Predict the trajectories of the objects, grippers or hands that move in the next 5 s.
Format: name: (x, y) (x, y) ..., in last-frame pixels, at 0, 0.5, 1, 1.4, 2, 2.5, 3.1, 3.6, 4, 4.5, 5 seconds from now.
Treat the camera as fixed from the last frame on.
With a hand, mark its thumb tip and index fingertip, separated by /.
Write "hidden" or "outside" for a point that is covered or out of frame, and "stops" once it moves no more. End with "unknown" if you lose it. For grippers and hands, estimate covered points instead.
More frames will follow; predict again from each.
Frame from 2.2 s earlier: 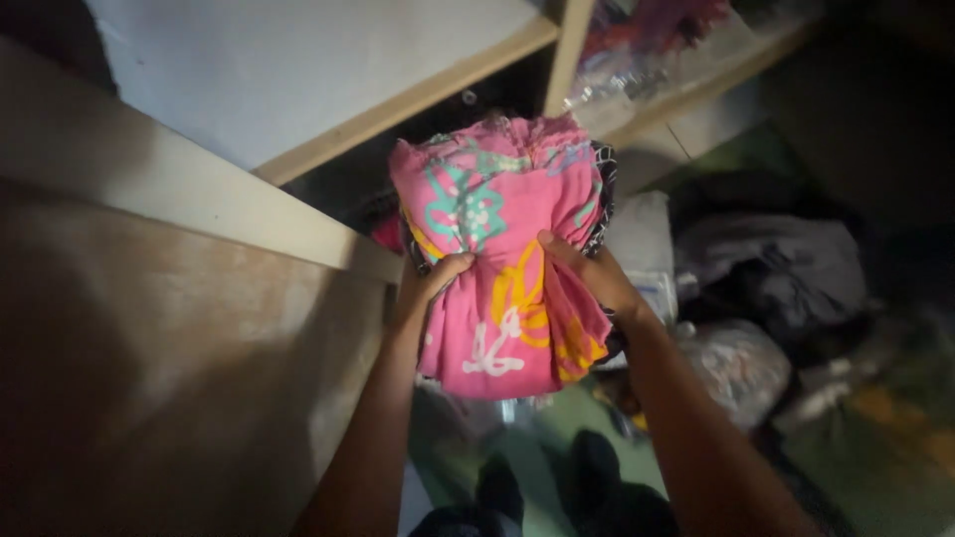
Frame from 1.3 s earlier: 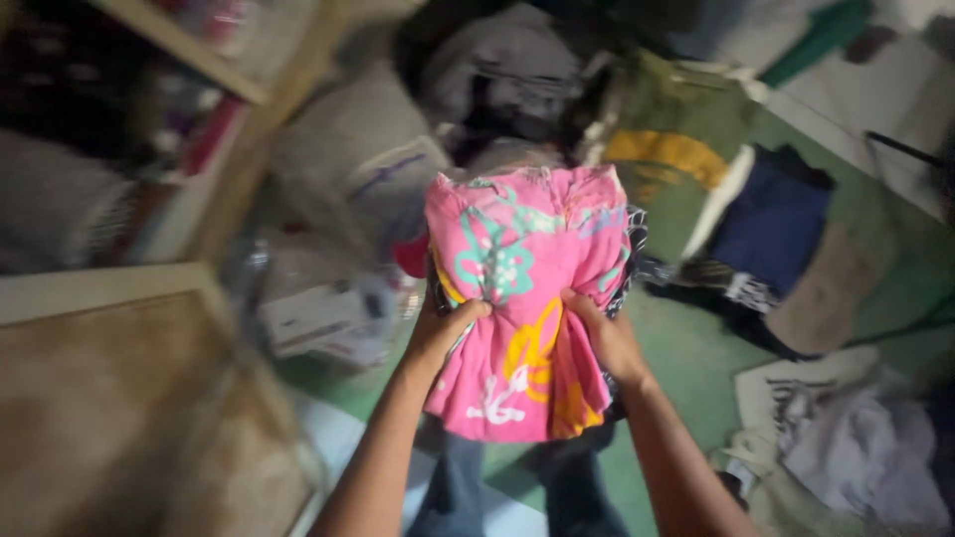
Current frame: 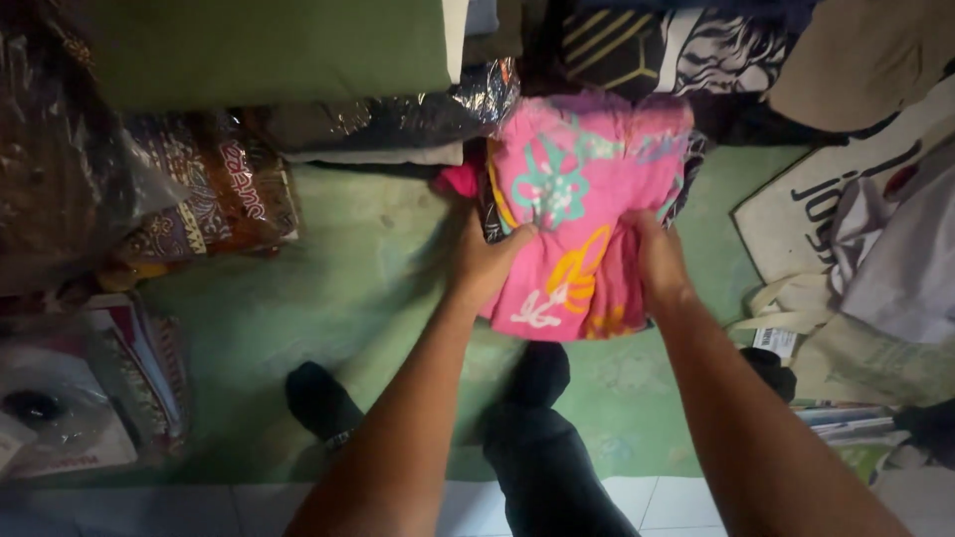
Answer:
folded clothes stack with pink floral top: (582, 218) (582, 211) (580, 226) (587, 221) (597, 222) (635, 232) (665, 239) (569, 222) (553, 128) stops
magenta garment: (458, 180) (508, 165) (508, 165) (508, 165) (508, 165) (559, 226) (594, 243) (440, 280) (701, 399) outside (683, 170)
left hand: (530, 229)/(500, 195) (583, 256)/(588, 197) (563, 247)/(502, 194) (565, 250)/(488, 250) (529, 280)/(548, 276) (532, 236)/(474, 214) (528, 243)/(512, 229) (417, 271)/(397, 247) (495, 288)/(497, 255) (614, 201)/(603, 184) (553, 224)/(513, 190)
right hand: (631, 215)/(620, 206) (631, 225)/(675, 188) (580, 228)/(624, 188) (596, 217)/(631, 187) (526, 246)/(622, 201) (621, 255)/(669, 215) (669, 258)/(719, 230) (485, 259)/(568, 213) (612, 240)/(546, 239) (704, 220)/(673, 188) (627, 250)/(640, 220)

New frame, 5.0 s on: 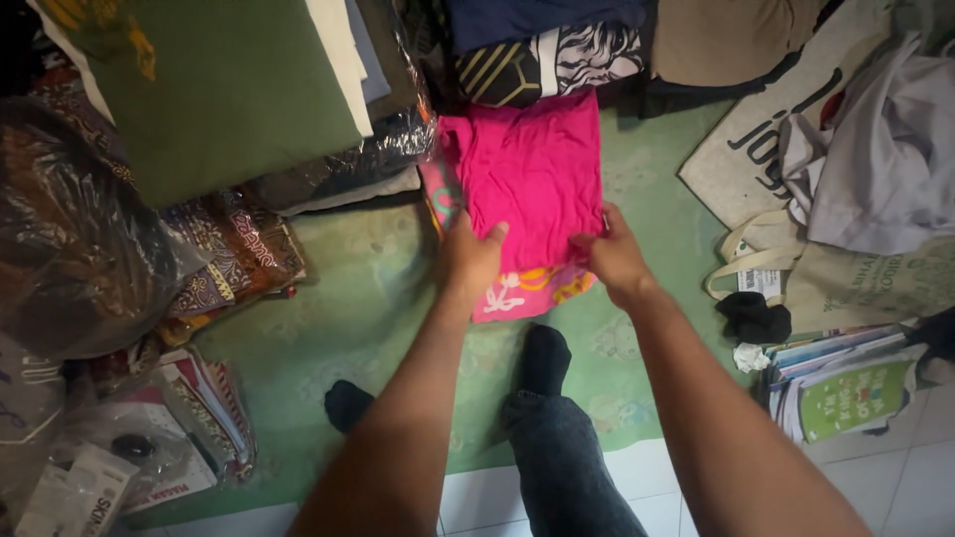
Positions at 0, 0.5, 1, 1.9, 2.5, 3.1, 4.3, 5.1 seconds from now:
magenta garment: (530, 182) (526, 227) (509, 240) (398, 188) (398, 188) (398, 188) hidden hidden
left hand: (505, 229)/(469, 207) (493, 265)/(460, 258) (427, 207)/(429, 219) (484, 292)/(450, 211) outside unknown
right hand: (575, 236)/(584, 207) (586, 282)/(584, 260) (588, 274)/(609, 250) (484, 248)/(491, 195) outside unknown

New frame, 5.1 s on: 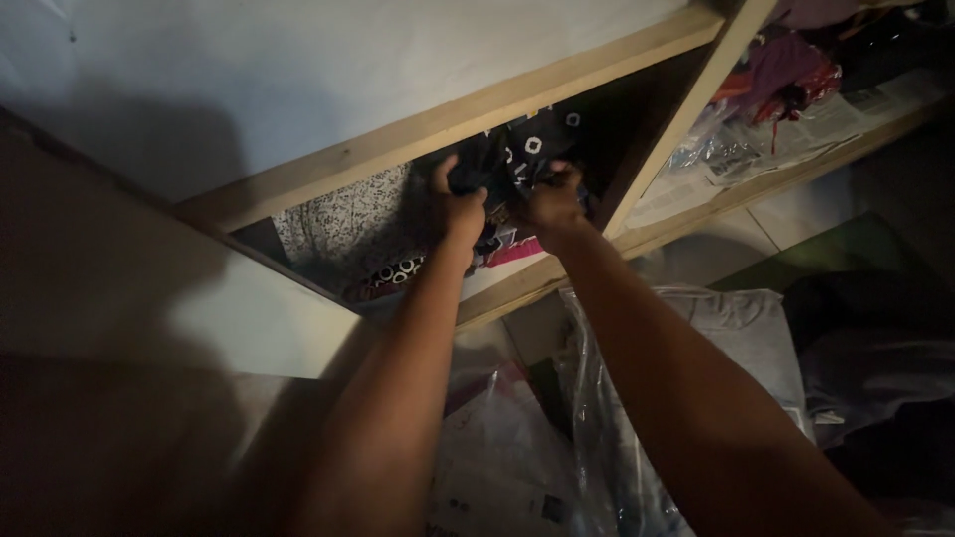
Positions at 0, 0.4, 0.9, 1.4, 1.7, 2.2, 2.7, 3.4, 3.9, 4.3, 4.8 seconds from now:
folded clothes stack with white speckled top: (351, 227) (351, 227) (351, 227) (401, 171) (415, 170) (407, 166) (387, 143) (380, 164) (346, 152) (338, 151) (314, 171)
dark garment with white diamond pattern: (519, 152) (511, 141) (517, 117) (526, 95) stops
left hand: (485, 186)/(454, 154) (468, 160)/(459, 167) (462, 230)/(384, 155) (447, 195)/(400, 136) (405, 141)/(403, 131) (408, 154)/(402, 137) (416, 178)/(388, 113) (372, 108)/(354, 77) (376, 120)/(370, 77) (388, 119)/(383, 70) (383, 148)/(370, 78)
right hand: (519, 225)/(522, 217) (503, 176)/(521, 157) (515, 170)/(515, 166) (456, 212)/(447, 221) (433, 194)/(423, 193) (419, 179)/(399, 170) (428, 180)/(410, 181) (427, 156)/(408, 163) (412, 169)/(373, 164) (419, 118)/(374, 102) (426, 106)/(377, 90)

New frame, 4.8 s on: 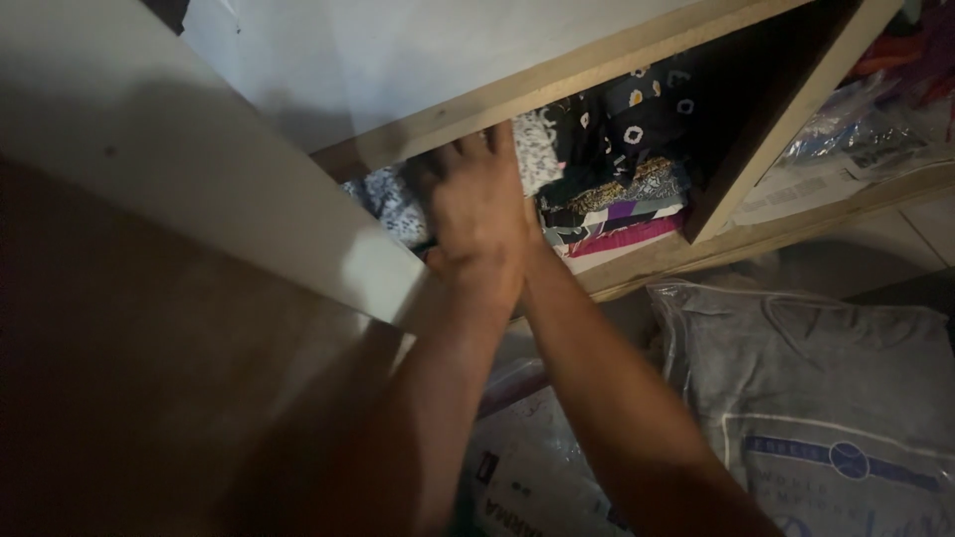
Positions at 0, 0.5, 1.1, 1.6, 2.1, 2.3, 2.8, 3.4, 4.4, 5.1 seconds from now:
folded clothes stack with white speckled top: (455, 182) (499, 194) (567, 260) (604, 276) (616, 281) (616, 297) (599, 324) (624, 388) outside hidden
left hand: (481, 178)/(475, 110) (536, 220)/(549, 149) (561, 314)/(500, 289) (516, 288)/(551, 264) (535, 280)/(565, 270) (550, 300)/(573, 294) (536, 343)/(552, 332) (562, 386)/(575, 365) outside unknown
right hand: (521, 140)/(474, 126) (561, 157)/(513, 144) (632, 219)/(583, 214) (662, 241)/(611, 236) (679, 235)/(626, 230) (721, 216)/(663, 201) (647, 256)/(655, 230) (674, 327)/(669, 300) outside unknown

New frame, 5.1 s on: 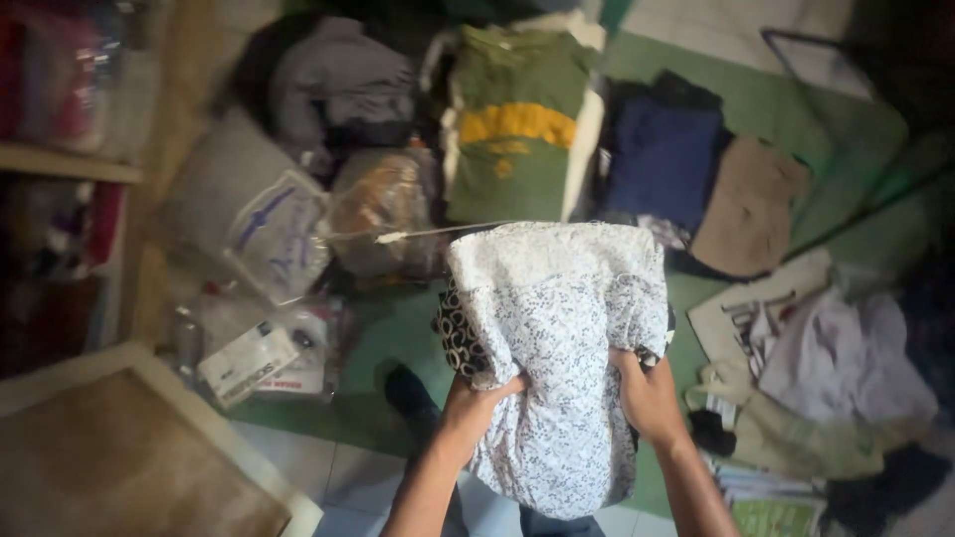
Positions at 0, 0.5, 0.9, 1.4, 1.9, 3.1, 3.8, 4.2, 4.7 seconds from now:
folded clothes stack with white speckled top: (558, 358) (607, 365) (593, 315) (599, 295) (593, 299) (597, 281) stops
left hand: (521, 380)/(513, 352) (577, 382)/(568, 372) (572, 334)/(566, 330) (579, 306)/(569, 303) (562, 298)/(547, 306) (589, 300)/(589, 278) (583, 300)/(580, 276) (508, 281)/(496, 253) (235, 300)/(221, 298)
right hand: (619, 351)/(612, 337) (641, 386)/(639, 385) (626, 328)/(623, 329) (624, 301)/(627, 304) (620, 293)/(630, 298) (597, 292)/(603, 277) (593, 292)/(602, 274) (565, 273)/(573, 250) (361, 244)/(363, 211)

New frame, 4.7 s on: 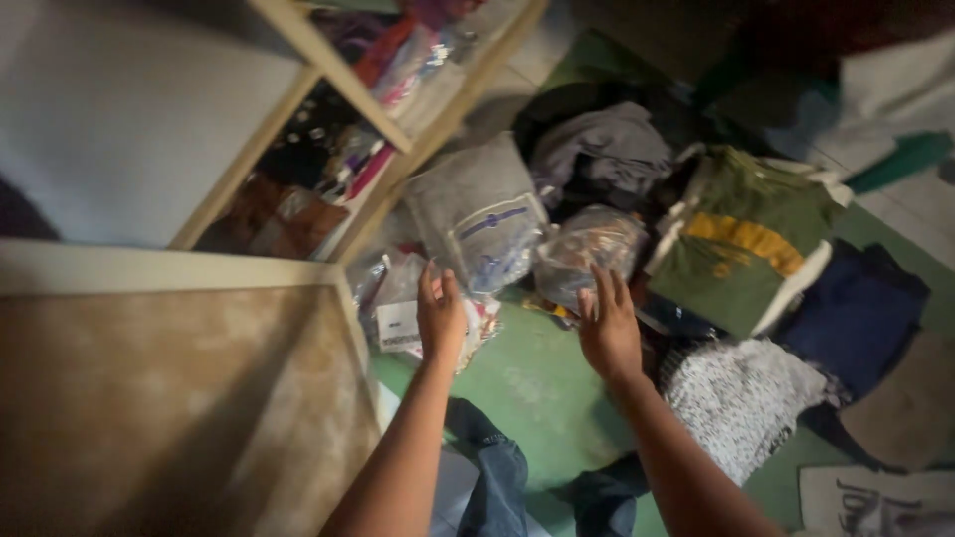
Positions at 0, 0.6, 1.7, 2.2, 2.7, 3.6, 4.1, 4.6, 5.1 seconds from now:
dark garment with white diamond pattern: (306, 137) (306, 137) (306, 137) (306, 137) (214, 143) (185, 145) (181, 125) (174, 122) (172, 119)
left hand: (449, 274)/(430, 263) (256, 260)/(263, 261) (142, 228)/(137, 234) (105, 168)/(102, 185) (113, 160)/(128, 152) (151, 161)/(162, 168) (149, 159)/(172, 174) (135, 165)/(166, 162) (145, 162)/(178, 189)
right hand: (582, 293)/(596, 266) (358, 213)/(370, 177) (167, 150)/(171, 109) (165, 85)/(202, 92) (198, 129)/(232, 125) (153, 160)/(201, 146) (197, 146)/(242, 147) (229, 142)/(239, 143) (233, 140)/(252, 138)

